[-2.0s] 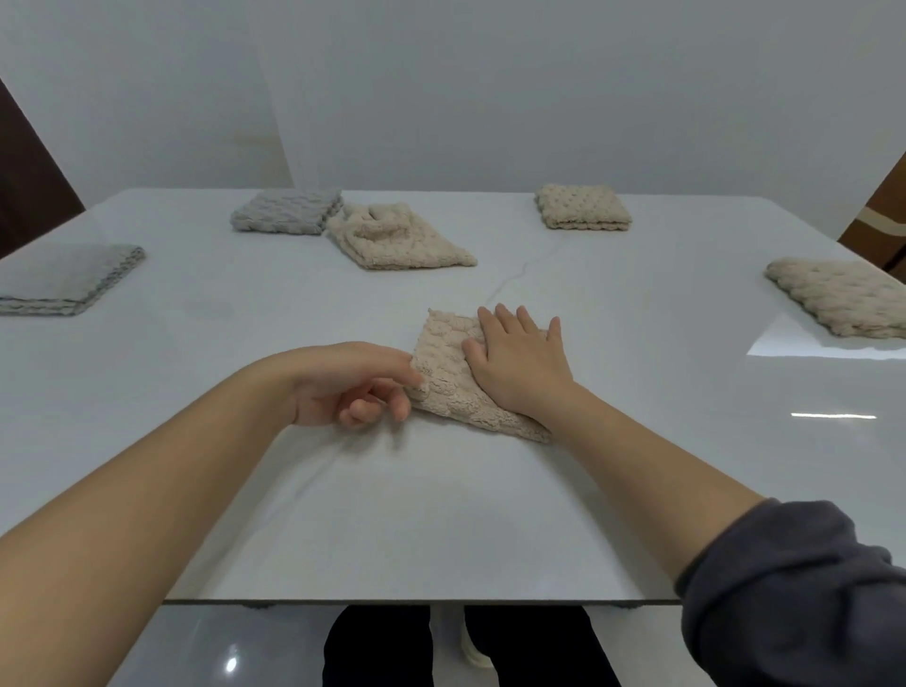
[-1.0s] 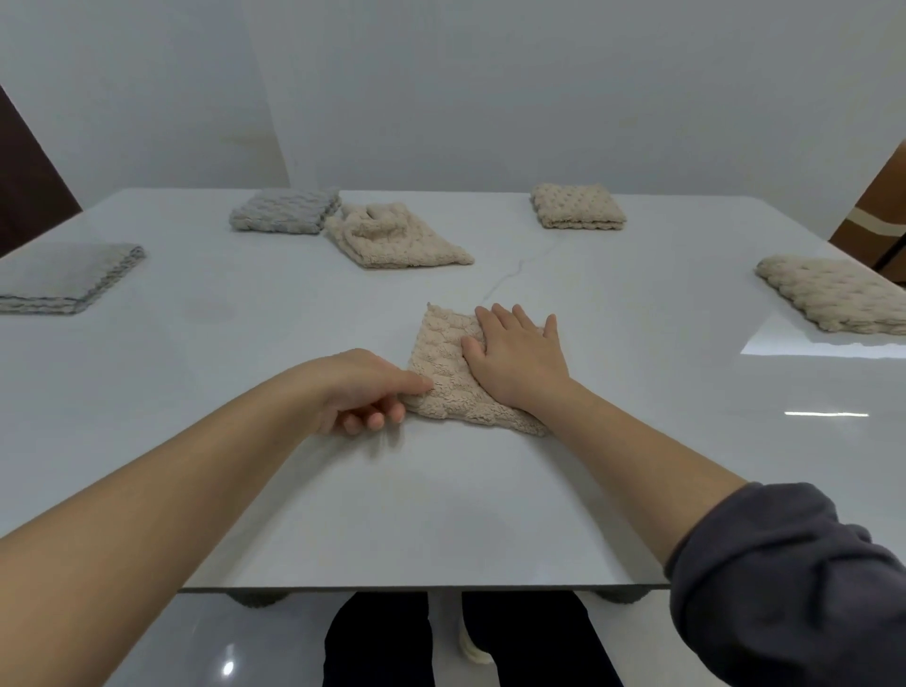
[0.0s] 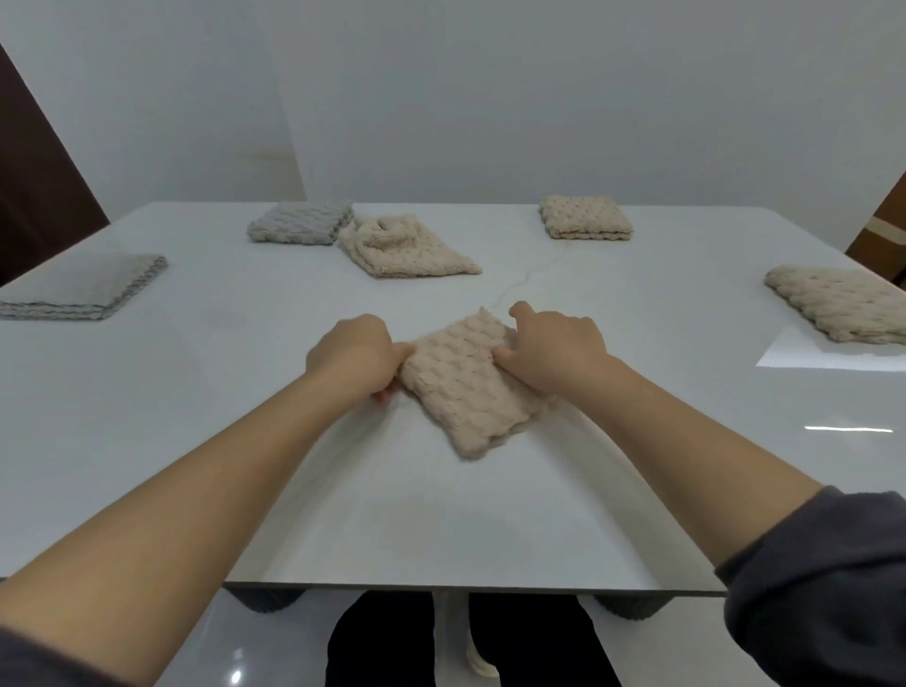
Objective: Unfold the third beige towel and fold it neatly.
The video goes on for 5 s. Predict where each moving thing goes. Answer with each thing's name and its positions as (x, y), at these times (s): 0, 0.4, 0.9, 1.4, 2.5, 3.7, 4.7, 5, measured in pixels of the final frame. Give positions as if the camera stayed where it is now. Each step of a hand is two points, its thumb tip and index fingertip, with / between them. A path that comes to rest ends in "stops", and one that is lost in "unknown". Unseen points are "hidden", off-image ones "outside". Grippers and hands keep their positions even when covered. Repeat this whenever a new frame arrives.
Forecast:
beige textured towel: (476, 380) (482, 378) (476, 381) (476, 381) (468, 390) (358, 411) (137, 452) (132, 443)
left hand: (408, 341)/(390, 370) (442, 299)/(436, 274) (464, 351)/(452, 311) (460, 355)/(448, 315) (421, 352)/(410, 364) (301, 331)/(294, 373) (71, 357)/(74, 349) (133, 423)/(148, 374)
right hand: (496, 338)/(515, 314) (523, 323)/(539, 308) (490, 359)/(504, 320) (493, 361)/(507, 323) (494, 336)/(496, 322) (416, 337)/(429, 370) (196, 377)/(219, 349) (149, 460)/(193, 391)

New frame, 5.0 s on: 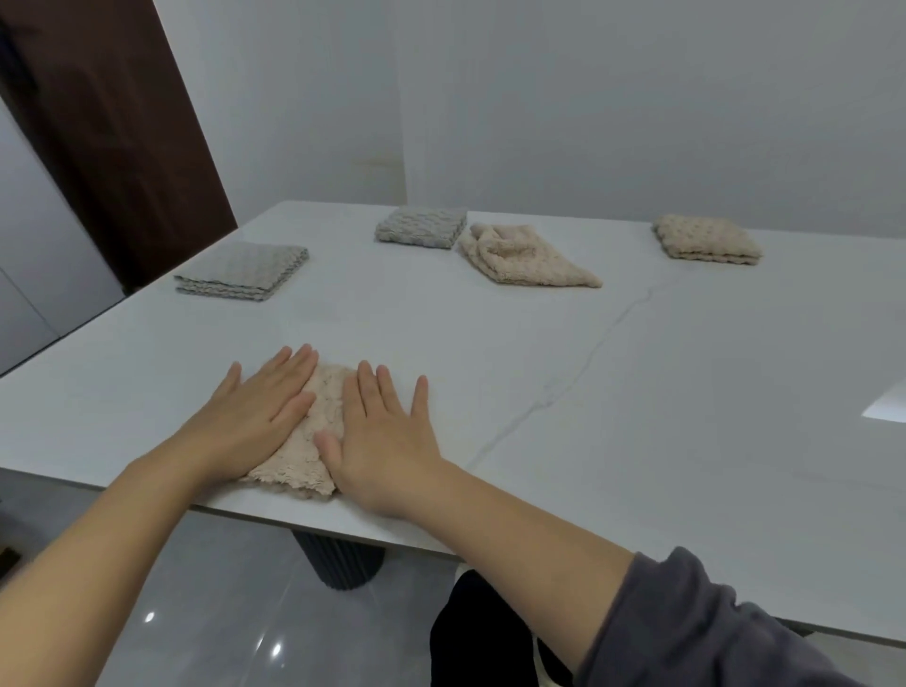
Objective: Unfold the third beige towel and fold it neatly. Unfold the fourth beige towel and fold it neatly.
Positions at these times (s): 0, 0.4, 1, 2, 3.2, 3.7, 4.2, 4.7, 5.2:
beige textured towel: (521, 258) (521, 258) (521, 252) (573, 294) (591, 326) (594, 378) (620, 361) (609, 368) (605, 393)
left hand: (307, 393)/(315, 352) (426, 355)/(428, 301) (523, 282)/(522, 266) (575, 337)/(565, 330) (486, 274)/(496, 282) (486, 268)/(503, 296) (543, 295)/(560, 325) (582, 355)/(556, 313) (590, 339)/(568, 297)
right hand: (324, 428)/(354, 371) (459, 366)/(477, 323) (560, 290)/(566, 266) (623, 344)/(616, 335) (659, 312)/(648, 315) (680, 292)/(667, 336) (674, 335)/(657, 307) (636, 350)/(638, 316) (638, 334)/(642, 297)

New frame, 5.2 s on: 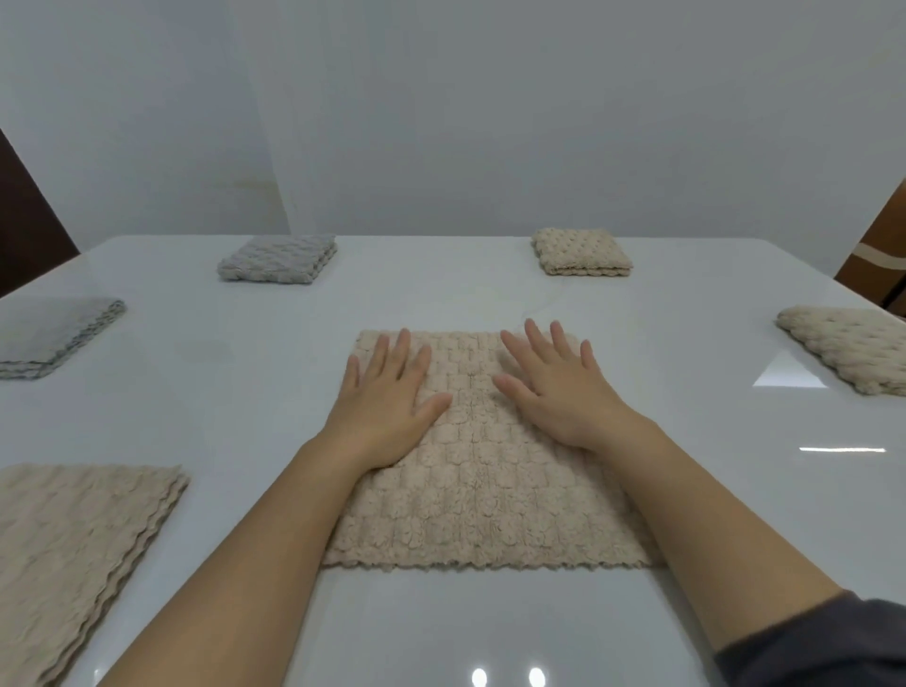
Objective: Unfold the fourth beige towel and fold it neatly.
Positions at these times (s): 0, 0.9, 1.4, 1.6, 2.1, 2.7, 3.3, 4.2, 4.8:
left hand: (447, 387)/(426, 337) (425, 391)/(406, 348) (447, 418)/(441, 364) (416, 448)/(405, 394) (398, 485)/(379, 423) (449, 491)/(422, 426) (320, 537)/(310, 476) (316, 548)/(318, 553) (345, 387)/(339, 394)
right hand: (498, 375)/(505, 330) (481, 385)/(492, 345) (479, 419)/(487, 366) (507, 444)/(515, 391) (539, 486)/(549, 423) (524, 495)/(541, 430) (630, 517)/(633, 451) (633, 543)/(621, 543) (588, 383)/(591, 389)

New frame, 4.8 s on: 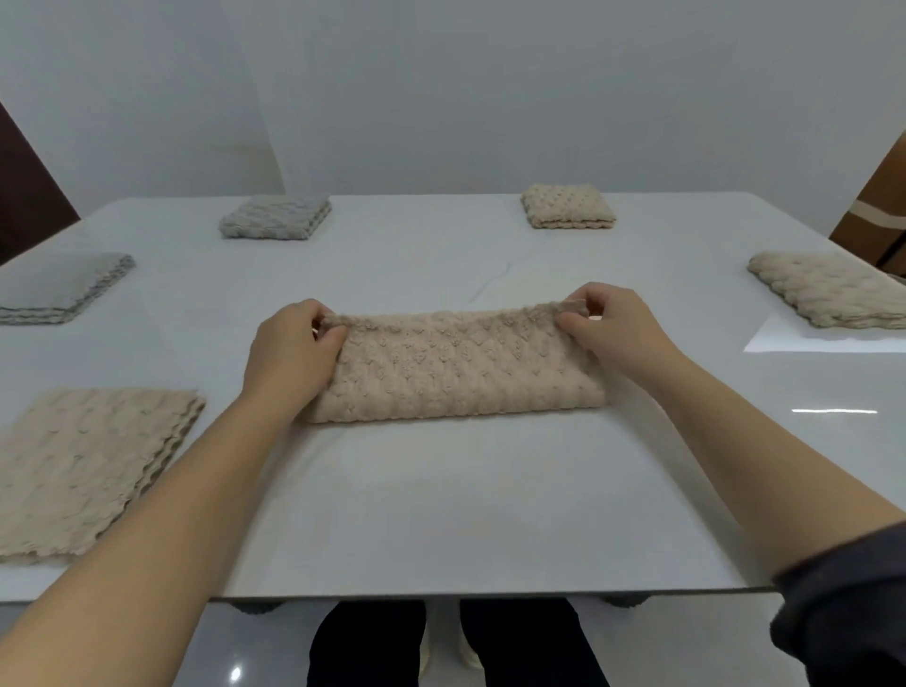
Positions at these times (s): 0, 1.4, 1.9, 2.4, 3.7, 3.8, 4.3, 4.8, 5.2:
beige textured towel: (456, 365) (453, 356) (460, 332) (462, 330) (460, 346) stops
left hand: (340, 322)/(334, 329) (350, 318)/(351, 313) (345, 297)/(336, 292) (348, 301)/(351, 283) (395, 283)/(373, 244) (440, 311)/(429, 266) (446, 342)/(432, 302) (463, 326)/(456, 282) (437, 342)/(432, 301)
right hand: (560, 316)/(563, 321) (542, 308)/(549, 303) (561, 285)/(580, 281) (569, 281)/(569, 270) (540, 284)/(547, 247) (492, 316)/(499, 274) (480, 343)/(483, 303) (484, 343)/(490, 306) (486, 343)/(490, 306)

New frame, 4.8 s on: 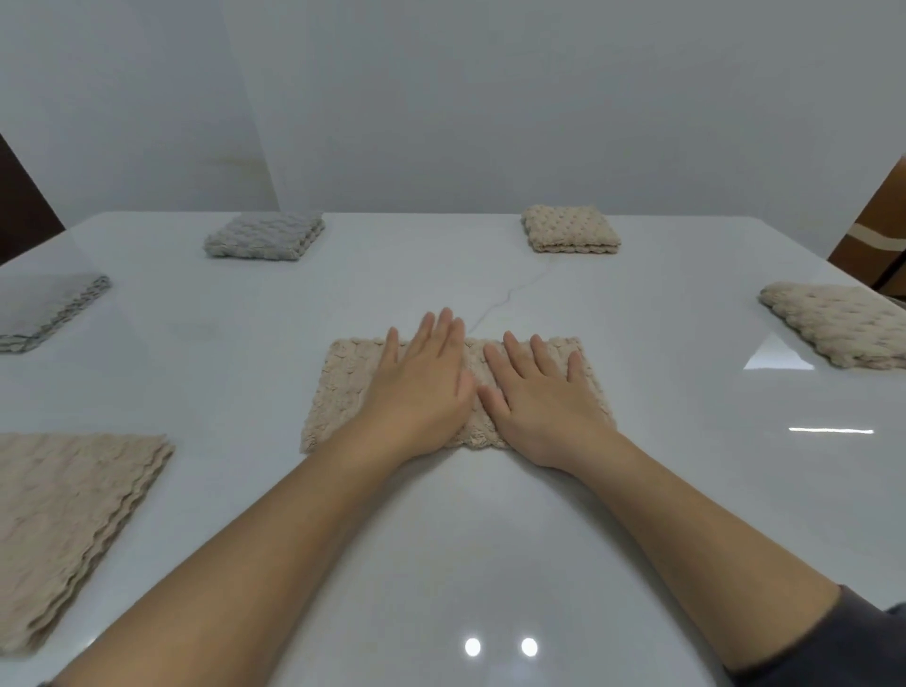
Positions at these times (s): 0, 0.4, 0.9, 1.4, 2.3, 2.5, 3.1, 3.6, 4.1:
beige textured towel: (464, 394) (464, 394) (464, 394) (464, 394) (464, 394) (464, 394) (464, 394) (441, 395) (442, 387)
left hand: (462, 364)/(455, 314) (433, 381)/(428, 335) (399, 376)/(387, 333) (402, 378)/(385, 335) (457, 361)/(442, 309) (474, 376)/(461, 331) (340, 345)/(337, 332) (372, 357)/(337, 359) (403, 318)/(395, 334)
right hand: (484, 382)/(491, 340) (486, 383)/(491, 340) (487, 384)/(492, 341) (460, 379)/(470, 334) (516, 374)/(524, 335) (517, 376)/(525, 336) (502, 359)/(515, 319) (444, 376)/(453, 334) (467, 338)/(465, 305)

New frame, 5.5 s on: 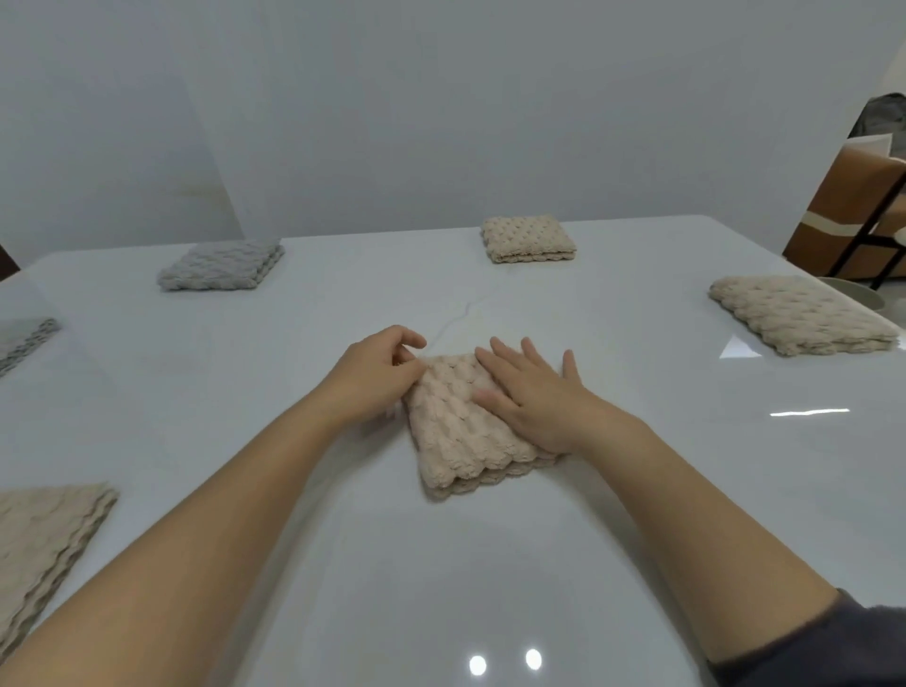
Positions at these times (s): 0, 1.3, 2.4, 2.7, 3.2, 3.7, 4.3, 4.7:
beige textured towel: (474, 422) (434, 459) (434, 459) (434, 459) (434, 459) (430, 463) (422, 471) (437, 477)
left hand: (418, 364)/(428, 346) (394, 409)/(366, 332) (437, 431)/(418, 380) (436, 433)/(416, 381) (413, 442)/(395, 389) (420, 464)/(404, 392) (318, 441)/(308, 409) (408, 468)/(393, 409)
right hand: (475, 385)/(482, 343) (456, 364)/(453, 330) (458, 464)/(459, 400) (517, 467)/(504, 412) (447, 441)/(448, 387) (456, 429)/(454, 385) (448, 387)/(459, 343) (437, 436)/(447, 384)

